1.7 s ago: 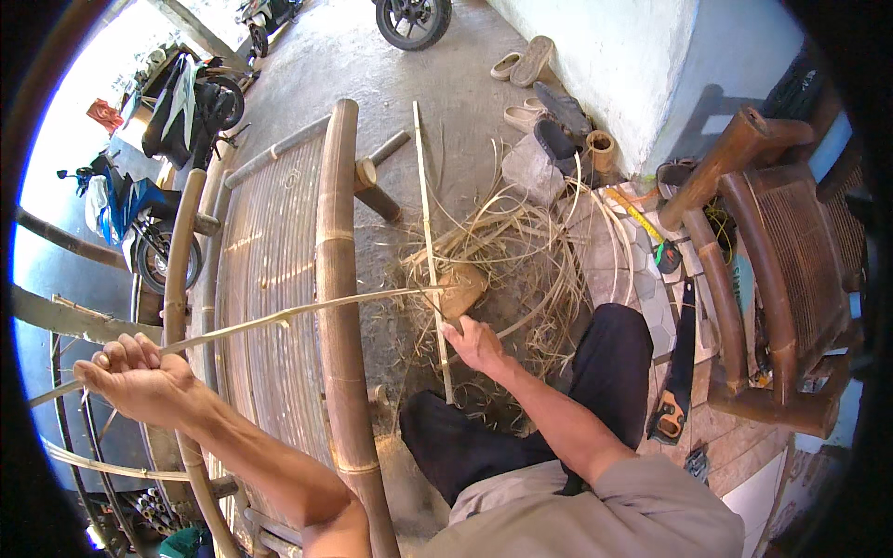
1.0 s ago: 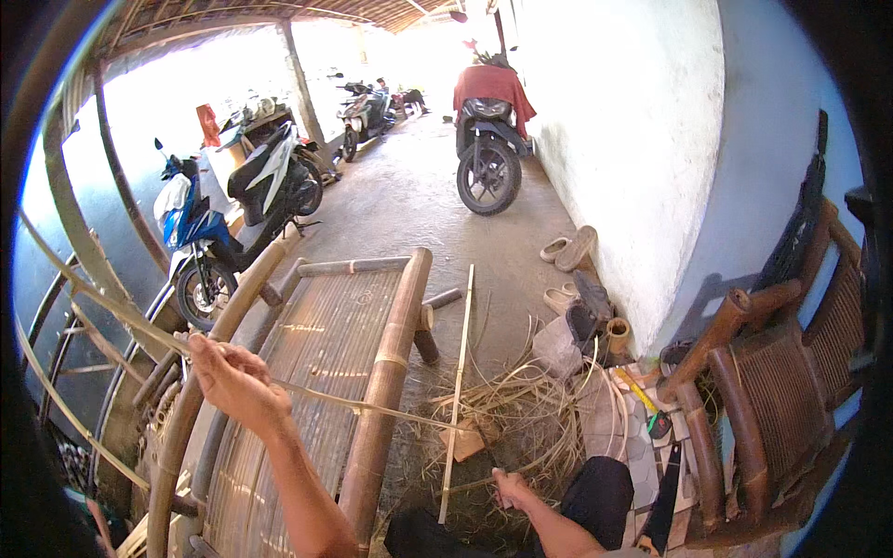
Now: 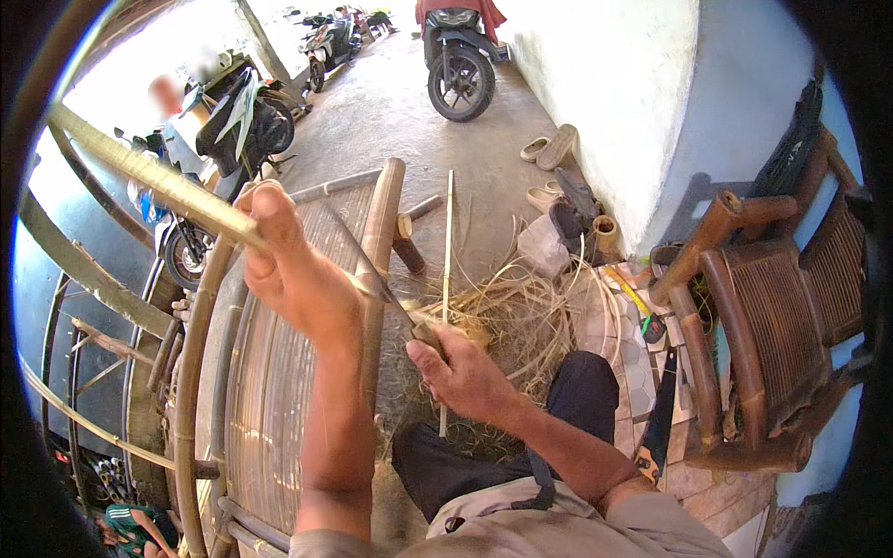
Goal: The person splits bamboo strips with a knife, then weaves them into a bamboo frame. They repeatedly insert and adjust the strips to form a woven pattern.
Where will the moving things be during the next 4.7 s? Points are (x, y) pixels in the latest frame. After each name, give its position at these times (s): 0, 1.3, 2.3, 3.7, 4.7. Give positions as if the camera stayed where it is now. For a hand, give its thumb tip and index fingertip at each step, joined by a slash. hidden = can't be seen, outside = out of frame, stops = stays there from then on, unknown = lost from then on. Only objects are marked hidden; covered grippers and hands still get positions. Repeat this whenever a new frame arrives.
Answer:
long thin bamboo strip: (254, 234) (251, 242) (296, 311) (305, 327) (301, 324)
long knife with wooden handle: (380, 282) (339, 271) (400, 345) (335, 351) (440, 370)
left hand: (249, 190)/(282, 207) (243, 192)/(269, 207) (187, 273)/(225, 284) (152, 282)/(170, 263) (153, 264)/(160, 267)
right hand: (408, 346)/(419, 342) (423, 366)/(434, 360) (403, 374)/(423, 377) (414, 378)/(424, 369) (437, 384)/(456, 383)

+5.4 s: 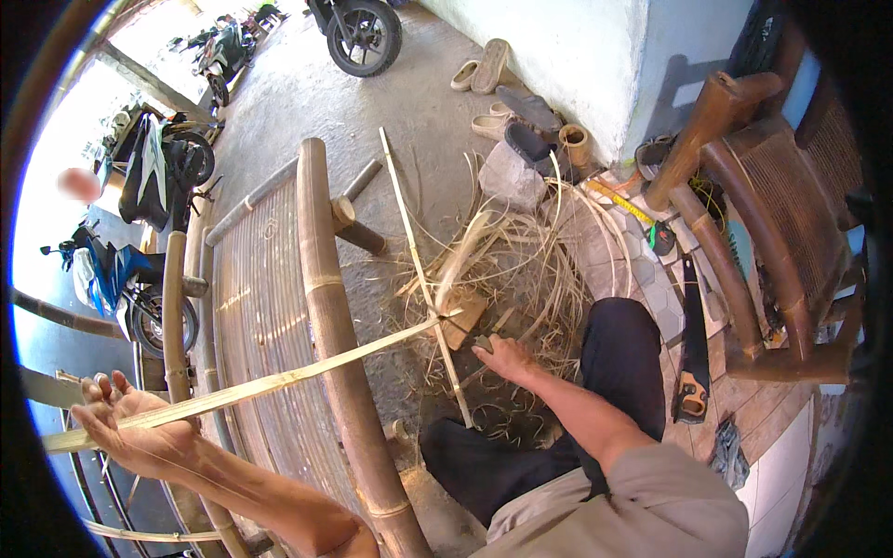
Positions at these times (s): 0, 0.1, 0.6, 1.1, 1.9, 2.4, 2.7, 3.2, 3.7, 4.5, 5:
long thin bamboo strip: (251, 388) (251, 389) (256, 378) (250, 374) (213, 398) (248, 440) (246, 429) (225, 427) (250, 425) (239, 414) (292, 394)
long knife with wooden handle: (460, 331) (456, 331) (452, 362) (499, 352) (439, 354) (340, 394) (399, 357) (479, 338) (350, 394) (489, 353) (423, 308)
left hand: (78, 402)/(89, 399) (77, 402)/(88, 403) (72, 384)/(82, 378) (72, 371)/(81, 368) (83, 416)/(118, 400) (119, 492)/(164, 476) (118, 470)/(159, 462) (123, 471)/(148, 446) (121, 472)/(161, 453) (124, 448)/(160, 436) (223, 520)/(230, 494)
right hand: (466, 346)/(491, 351) (459, 346)/(482, 352) (462, 374)/(474, 369) (485, 353)/(504, 360) (467, 392)/(478, 377) (400, 436)/(413, 419) (432, 385)/(448, 374) (475, 349)/(493, 351) (412, 435)/(430, 417) (490, 358)/(507, 357) (445, 323)/(447, 345)

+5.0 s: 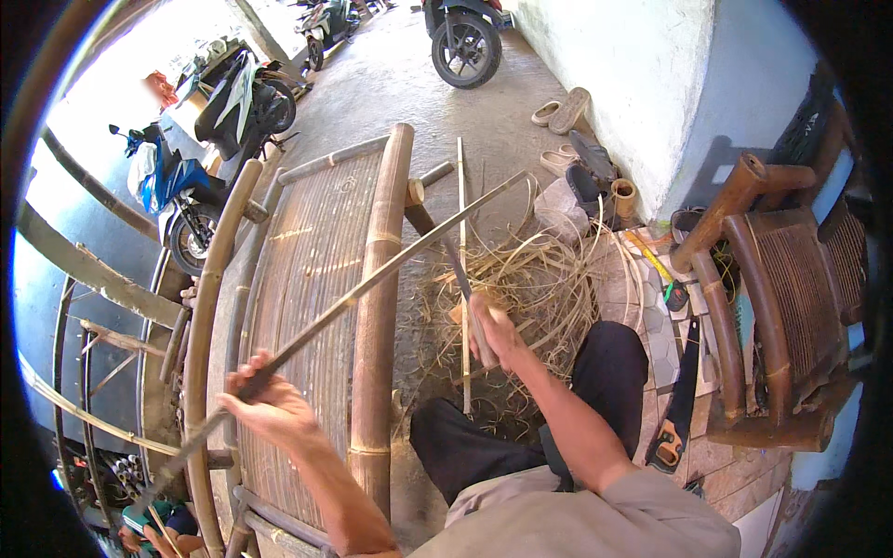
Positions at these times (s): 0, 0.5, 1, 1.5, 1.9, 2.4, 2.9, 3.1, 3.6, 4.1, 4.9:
long thin bamboo strip: (335, 310) (454, 328) (413, 144) (348, 193) (334, 237) (306, 286) (338, 305) (332, 291) (329, 274) (322, 271) (286, 288)
long knife with wooden handle: (463, 283) (480, 195) (506, 252) (479, 357) (508, 346) (451, 328) (341, 311) (427, 319) (458, 329) (469, 332) (476, 330)
left hand: (215, 399)/(237, 375) (435, 432)/(444, 421) (426, 152)/(428, 150) (290, 93)/(302, 106) (271, 204)/(295, 193) (173, 280)/(231, 264) (200, 312)/(263, 319) (197, 292)/(256, 302) (189, 255)/(237, 269) (181, 244)/(227, 259) (182, 291)/(235, 292)
right hand: (479, 298)/(471, 323) (492, 217)/(477, 243) (509, 293)/(514, 302) (478, 380)/(477, 390) (513, 372)/(523, 360) (451, 347)/(459, 339) (419, 349)/(431, 339) (428, 347)/(442, 345) (462, 333)/(476, 342) (475, 346)/(480, 341) (480, 345)/(494, 347)

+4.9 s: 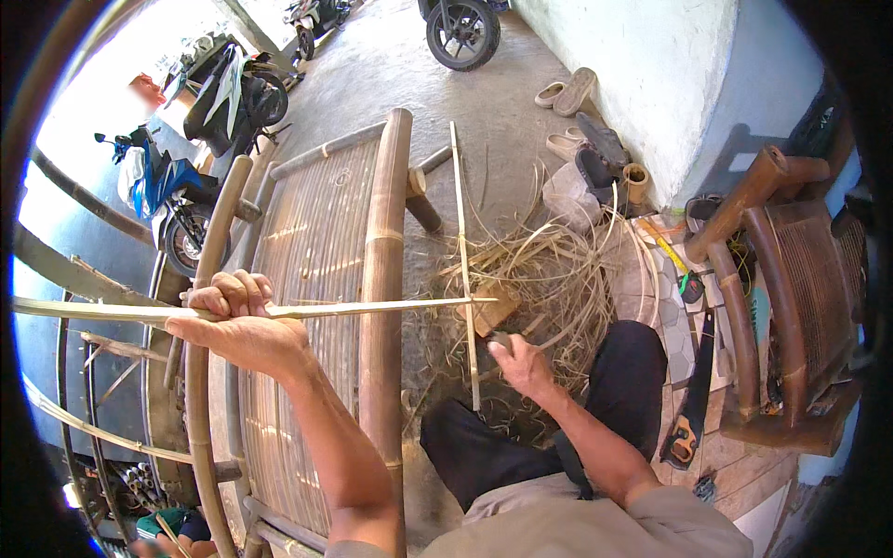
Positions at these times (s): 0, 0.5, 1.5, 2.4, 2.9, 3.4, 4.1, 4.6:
long thin bamboo strip: (276, 311) (299, 309) (293, 349) (323, 344) (333, 340) (336, 320) (330, 300) (336, 296)
long knife with wooden handle: (487, 329) (330, 322) (394, 317) (421, 316) (458, 329) (455, 338) (471, 312) (421, 314)
left hand: (159, 327)/(220, 319) (177, 334)/(235, 320) (192, 337)/(254, 352) (202, 352)/(235, 321) (184, 346)/(222, 333) (167, 315)/(203, 304) (164, 273)/(187, 278) (156, 266)/(190, 272)
right hand: (493, 346)/(506, 346) (399, 386)/(418, 368) (447, 389)/(453, 358) (444, 377)/(465, 370) (456, 350)/(478, 349) (453, 345)/(469, 335) (472, 326)/(490, 330) (469, 350)/(482, 349)

